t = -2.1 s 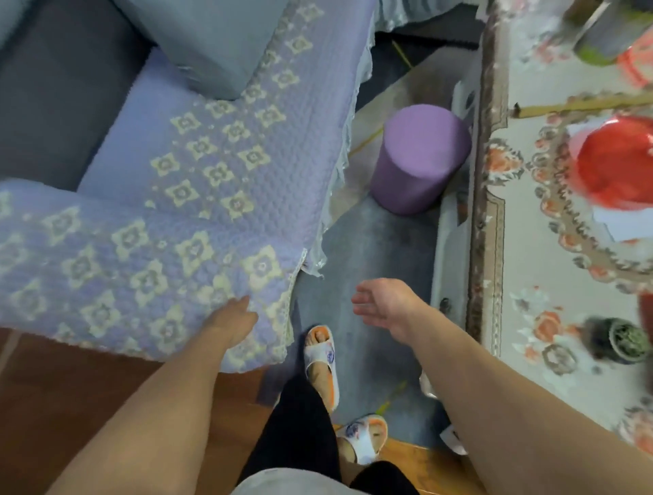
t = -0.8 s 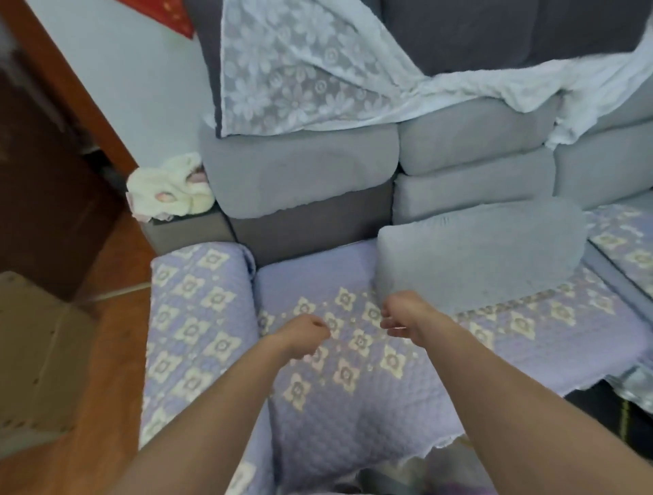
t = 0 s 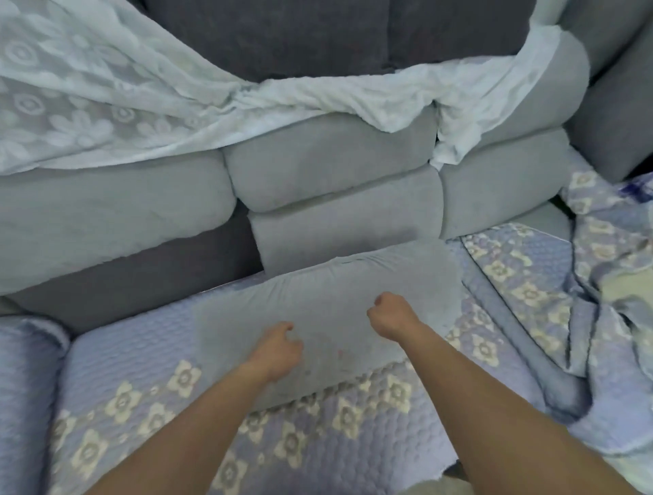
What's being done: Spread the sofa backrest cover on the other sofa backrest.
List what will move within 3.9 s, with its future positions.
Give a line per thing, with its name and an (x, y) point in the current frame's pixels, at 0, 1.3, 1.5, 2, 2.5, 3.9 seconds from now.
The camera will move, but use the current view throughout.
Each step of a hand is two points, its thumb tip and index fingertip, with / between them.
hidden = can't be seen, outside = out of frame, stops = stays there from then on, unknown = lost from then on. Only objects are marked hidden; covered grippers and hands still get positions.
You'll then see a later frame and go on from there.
gray oblong back cushion: (332, 311) (248, 363) (171, 341) (157, 318) (163, 303) (115, 302)
left hand: (302, 340)/(291, 327) (26, 384)/(43, 400) outside outside (14, 315)/outside (91, 334)/(82, 341)
right hand: (373, 310)/(378, 309) (346, 284)/(369, 288) (269, 263)/(293, 268) (239, 256)/(263, 253) (233, 233)/(251, 228) (264, 285)/(278, 282)

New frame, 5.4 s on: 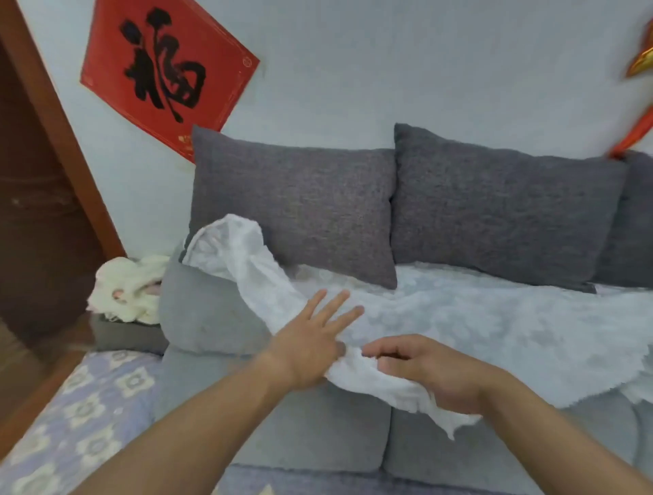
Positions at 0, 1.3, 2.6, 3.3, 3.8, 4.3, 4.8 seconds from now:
white floral lace backrest cover: (439, 327) (358, 378) (337, 353) (373, 330) stops
left hand: (333, 362)/(349, 343) (169, 468)/(165, 462) (194, 308)/(182, 279) outside outside outside outside/(648, 430)
right hand: (377, 358)/(361, 357) (302, 435)/(303, 403) (266, 347)/(275, 337) outside unknown

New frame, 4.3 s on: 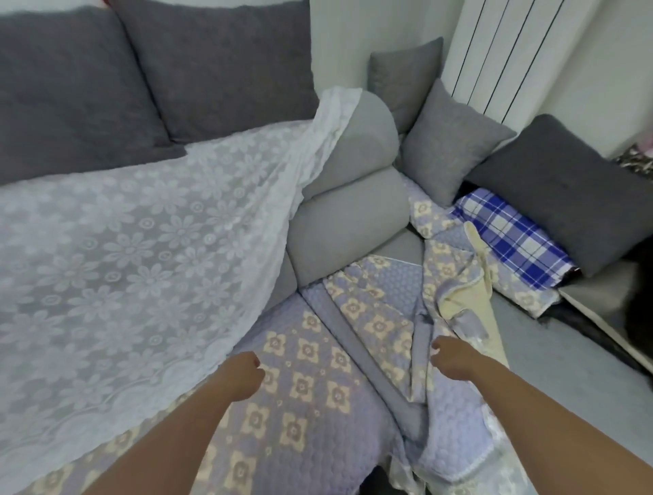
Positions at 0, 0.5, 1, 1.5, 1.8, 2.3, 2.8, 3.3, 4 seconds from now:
white floral lace backrest cover: (143, 270) (143, 270) (272, 156) (295, 156) (289, 145) (291, 134) (260, 159) (222, 177) (222, 177)
left hand: (257, 371)/(255, 370) (243, 258)/(237, 236) (232, 209)/(235, 184) (311, 213)/(320, 209) (259, 196)/(255, 184) (241, 179)/(235, 177) (209, 161)/(195, 157) (206, 183)/(206, 185) (288, 273)/(290, 277)
right hand: (436, 353)/(436, 345) (342, 261)/(340, 263) (297, 201)/(296, 202) (328, 223)/(330, 215) (337, 225)/(337, 219) (357, 238)/(357, 238) (355, 237)/(354, 238) (413, 293)/(414, 298) (394, 313)/(394, 314)

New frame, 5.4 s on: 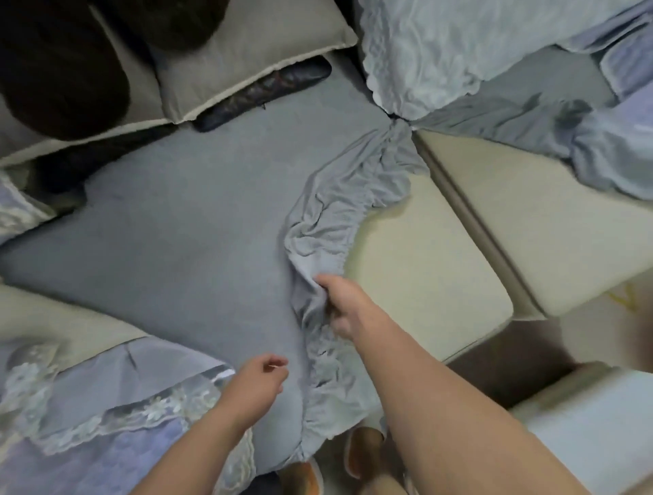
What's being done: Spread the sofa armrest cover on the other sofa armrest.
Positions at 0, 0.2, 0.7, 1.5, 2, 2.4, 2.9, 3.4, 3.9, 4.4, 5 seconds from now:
gray fitted seat cushion cover: (214, 240) (244, 232) (329, 217) (453, 301) (388, 210) (391, 186) (406, 252) (408, 275) (383, 261) (400, 257) (377, 191)
left hand: (282, 369)/(288, 365) (295, 349)/(302, 346) (425, 300)/(423, 278) (494, 225)/(491, 227) (474, 251)/(472, 234) (471, 233)/(468, 222) (501, 251)/(477, 246) (482, 249)/(473, 252) (461, 244)/(467, 230) (490, 244)/(471, 237) (475, 240)/(465, 240)
right hand: (310, 282)/(306, 283) (444, 335)/(439, 344) (475, 315)/(468, 315) (579, 369)/(549, 369) (539, 351)/(532, 345) (524, 338)/(509, 337) (540, 382)/(515, 381) (523, 404)/(524, 399) (535, 359)/(536, 352) (523, 325)/(513, 335) (498, 316)/(487, 315)

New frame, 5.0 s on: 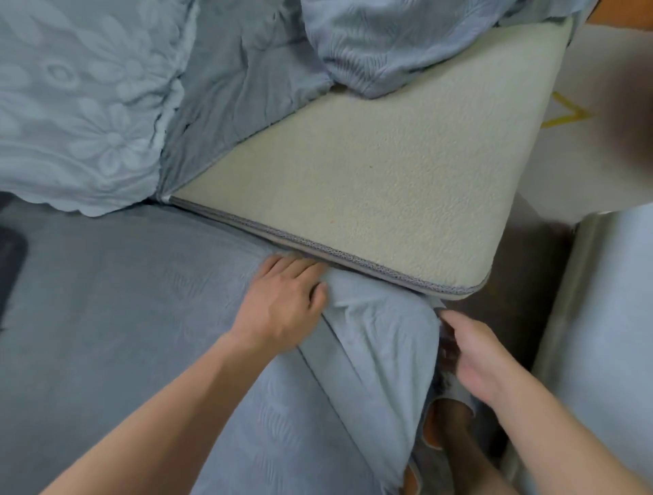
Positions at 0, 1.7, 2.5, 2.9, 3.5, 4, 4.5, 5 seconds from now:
gray fitted seat cushion cover: (153, 347) (241, 381) (242, 376) (242, 373) (238, 358) (159, 310) (185, 307) (179, 292)
left hand: (317, 282)/(316, 276) (355, 275)/(326, 273) (375, 285)/(353, 284) (371, 281)/(354, 282) (365, 286)/(350, 286) (364, 274)/(342, 286) (369, 295)/(350, 288) (412, 296)/(388, 299)
right hand: (429, 313)/(420, 316) (402, 338)/(398, 344) (421, 329)/(401, 332) (474, 301)/(463, 301) (403, 334)/(395, 340) (454, 312)/(443, 311) (405, 346)/(397, 342) (445, 332)/(442, 331)

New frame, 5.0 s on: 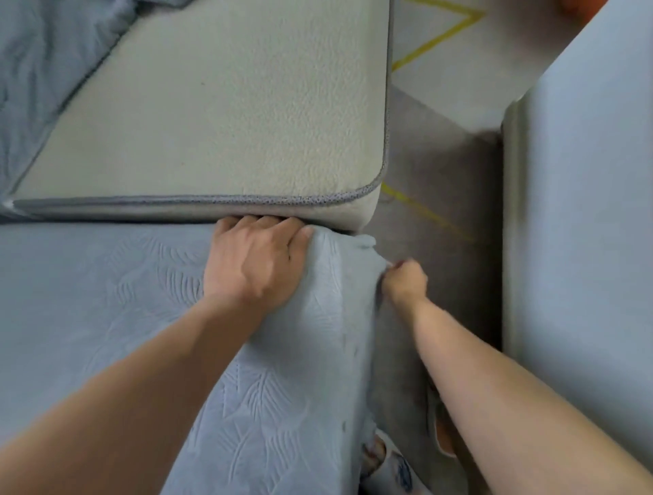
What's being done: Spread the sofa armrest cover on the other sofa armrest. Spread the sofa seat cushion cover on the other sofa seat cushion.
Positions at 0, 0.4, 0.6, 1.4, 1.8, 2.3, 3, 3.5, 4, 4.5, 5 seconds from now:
gray fitted seat cushion cover: (122, 327) (130, 335) (139, 359) (142, 358) (145, 357) (186, 343) stops
left hand: (302, 225)/(289, 242) (298, 239)/(291, 231) (285, 377)/(257, 316) (294, 366)/(276, 305) (303, 334)/(294, 269) (71, 433)/(29, 422) outside outside outside outside outside
right hand: (391, 273)/(390, 274) (348, 276)/(338, 284) (344, 344)/(333, 326) (365, 261)/(354, 279) (387, 248)/(393, 246) (208, 250)/(238, 235) (30, 341)/(17, 297) outside outside outside outside

